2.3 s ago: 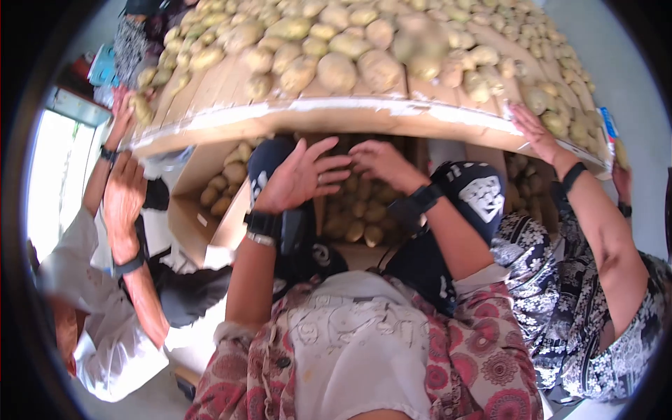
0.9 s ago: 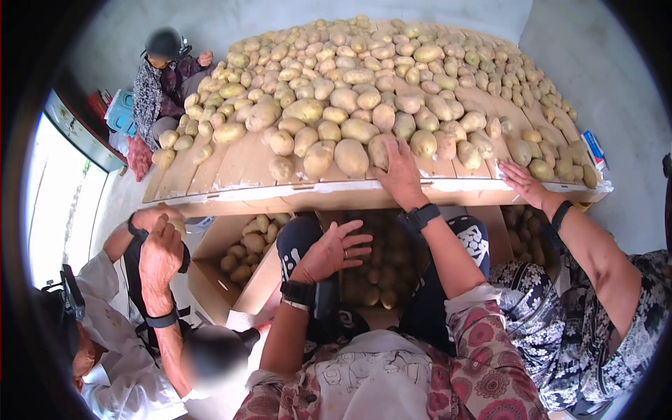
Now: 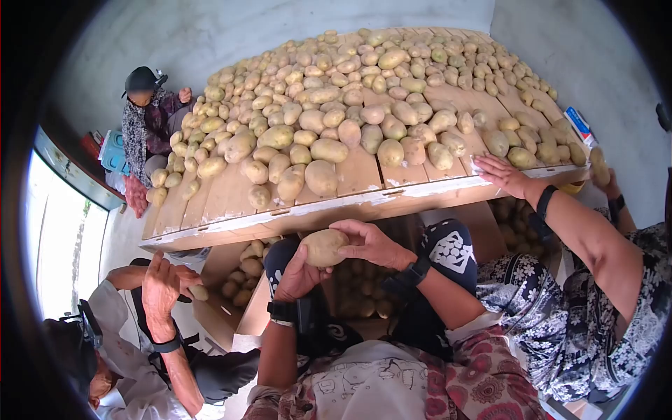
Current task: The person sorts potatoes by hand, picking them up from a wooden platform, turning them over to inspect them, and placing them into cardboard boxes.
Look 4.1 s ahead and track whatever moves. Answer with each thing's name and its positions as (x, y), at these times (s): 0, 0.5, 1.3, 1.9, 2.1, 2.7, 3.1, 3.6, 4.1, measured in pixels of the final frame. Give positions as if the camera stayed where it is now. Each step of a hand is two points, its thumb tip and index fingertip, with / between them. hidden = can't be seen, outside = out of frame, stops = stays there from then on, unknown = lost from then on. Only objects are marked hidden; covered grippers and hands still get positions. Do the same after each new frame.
left hand: (303, 243)/(325, 238) (302, 243)/(321, 235) (292, 239)/(317, 231) (300, 241)/(331, 245) (304, 243)/(334, 249) (320, 259)/(318, 240) (327, 264)/(316, 236) (315, 249)/(318, 232) (302, 239)/(320, 230)
right hand: (339, 249)/(329, 227) (343, 235)/(333, 232) (345, 227)/(336, 241) (342, 225)/(337, 247) (345, 226)/(339, 238) (348, 228)/(337, 235) (349, 228)/(336, 244) (351, 225)/(339, 241) (340, 243)/(337, 225)

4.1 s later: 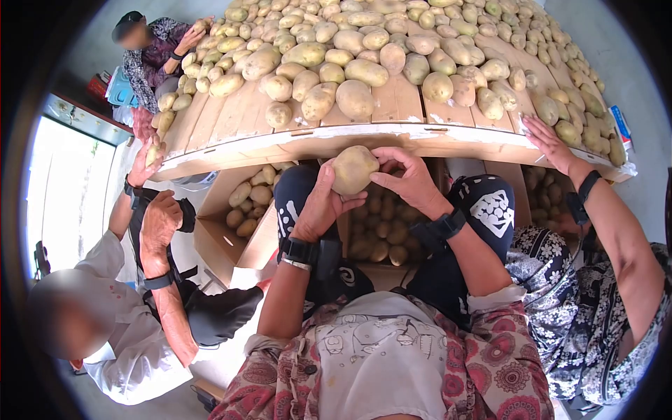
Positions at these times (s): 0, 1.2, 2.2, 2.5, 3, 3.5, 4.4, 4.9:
large oval tan potato: (353, 170) (368, 206) (406, 186) (406, 197) (406, 197) hidden hidden hidden
left hand: (328, 164)/(348, 158) (351, 195)/(361, 199) (294, 168)/(305, 148) (300, 175)/(309, 156) unknown
right hand: (372, 175)/(371, 154) (367, 201)/(360, 188) (401, 191)/(412, 171) (415, 190)/(415, 174) (422, 178)/(422, 168) (391, 164)/(387, 156) (387, 165)/(388, 160) (543, 150)/(538, 123)

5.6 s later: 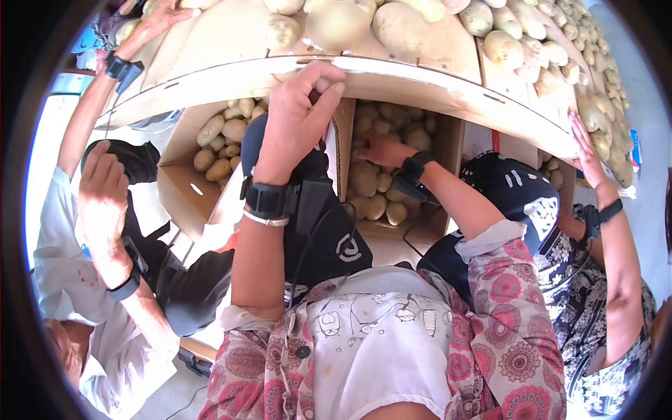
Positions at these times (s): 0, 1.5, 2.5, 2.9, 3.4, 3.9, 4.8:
pale yellow oblong potato: (547, 86) (550, 85) (587, 112) (560, 107) (533, 146) (475, 148) (427, 165)
left hand: (337, 90)/(340, 82) (332, 127)/(344, 132) (253, 132)/(266, 132) (246, 133)/(257, 131) (258, 117)/(266, 120) (414, 153)/(419, 136) (425, 192)/(421, 133)
right hand: (355, 156)/(362, 141) (551, 94)/(561, 87) (607, 127)/(590, 96) (586, 109)/(554, 86) (558, 125)/(520, 116) (496, 136)/(460, 129) (457, 159)/(430, 149)

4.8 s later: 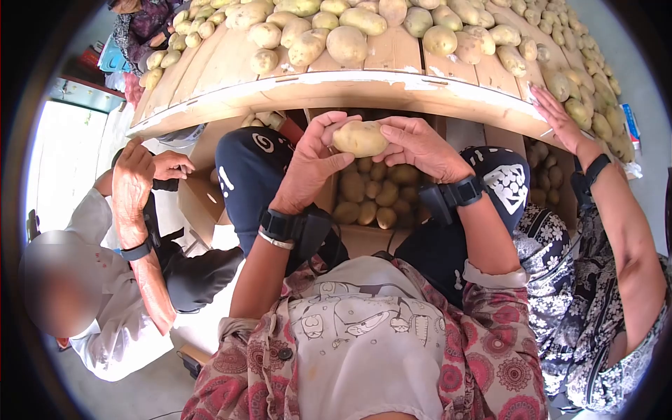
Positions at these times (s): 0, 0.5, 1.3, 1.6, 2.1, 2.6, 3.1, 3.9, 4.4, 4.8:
pale yellow oblong potato: (360, 139) (360, 141) (381, 148) (391, 189) hidden hidden hidden hidden hidden hidden
flat oblong tan potato: (511, 60) (511, 60) (511, 60) (511, 60) (511, 60) (511, 60) (510, 55) (416, 102) (413, 111) (381, 105)
left hand: (355, 155)/(347, 112) (354, 147)/(356, 127) (281, 122)/(293, 123) (227, 128)/(237, 131) (223, 135)/(229, 139) (233, 131)/(241, 133) (232, 129)/(239, 128) (242, 127)/(251, 126) (255, 121)/(263, 123) (346, 118)/(348, 102)
right hand: (383, 128)/(370, 129) (384, 140)/(371, 124) (393, 142)/(385, 127) (391, 170)/(391, 170) (393, 130)/(397, 142) (499, 50)/(514, 42) (504, 60)/(515, 46) (440, 74)/(407, 87) (441, 82)/(414, 102) (392, 121)/(380, 93)

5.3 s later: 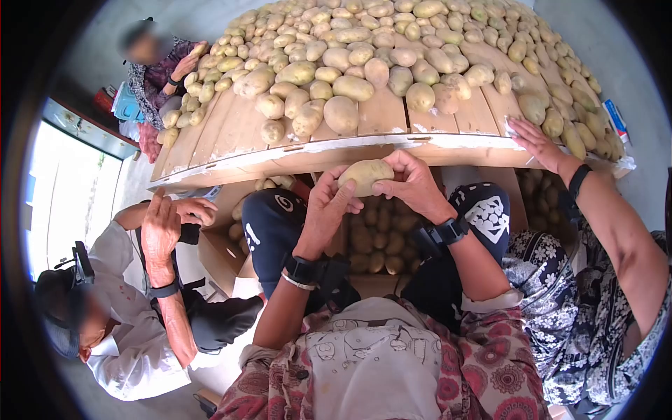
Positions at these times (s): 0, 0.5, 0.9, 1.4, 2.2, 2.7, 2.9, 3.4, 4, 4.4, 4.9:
flat oblong tan potato: (365, 177) (361, 186) (371, 179) (369, 188) (357, 184) (359, 180) (363, 179) (355, 187) (368, 195) (382, 201) (392, 204)
left hand: (352, 182)/(353, 171) (339, 180)/(357, 186) (353, 185)/(364, 179) (355, 189)/(363, 195) (330, 180)/(354, 190) (348, 192)/(345, 173) (339, 184)/(347, 175) (347, 199)/(344, 182) (282, 179)/(286, 179) (263, 183)/(268, 184) (257, 183)/(262, 184)
right hand: (375, 185)/(378, 169) (376, 192)/(363, 168) (389, 159)/(374, 169) (387, 158)/(374, 193) (377, 186)/(362, 178) (382, 177)/(366, 163) (382, 187)/(368, 157) (373, 196)/(363, 176) (369, 197)/(372, 185) (378, 196)/(388, 189) (389, 197)/(391, 188)

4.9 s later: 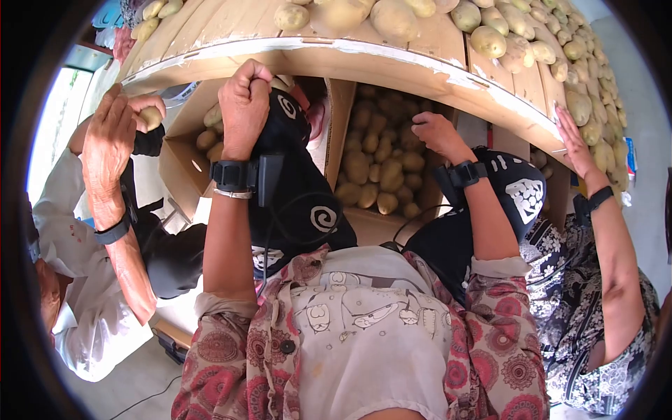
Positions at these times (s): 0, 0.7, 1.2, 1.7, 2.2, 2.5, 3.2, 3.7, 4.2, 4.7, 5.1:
plump yellow-green potato: (487, 42) (487, 42) (487, 42) (487, 42) (489, 39) (474, 44) (447, 33) (447, 33) (446, 29) (520, 39) (513, 44)
pinkish tan potato: (514, 54) (514, 54) (514, 54) (512, 52) (513, 50) (498, 46) (467, 32) (463, 25) stops
left hand: (258, 77)/(266, 79) (259, 76)/(266, 78) (256, 78)/(265, 80) (255, 83)/(263, 84) (255, 81)/(264, 83) (256, 80)/(265, 83) (257, 80)/(266, 83) (260, 79)/(268, 80) (258, 80)/(266, 81) (262, 80)/(271, 83) (293, 77)/(304, 79)
right hand: (412, 130)/(414, 121) (419, 97)/(421, 105) (544, 65)/(545, 59) (511, 49)/(516, 44) (482, 46)/(509, 40) (471, 56)/(490, 38) (453, 55)/(468, 29) (424, 52)/(446, 26) (436, 46)/(449, 18) (514, 35)/(505, 29) (530, 43)/(511, 26)

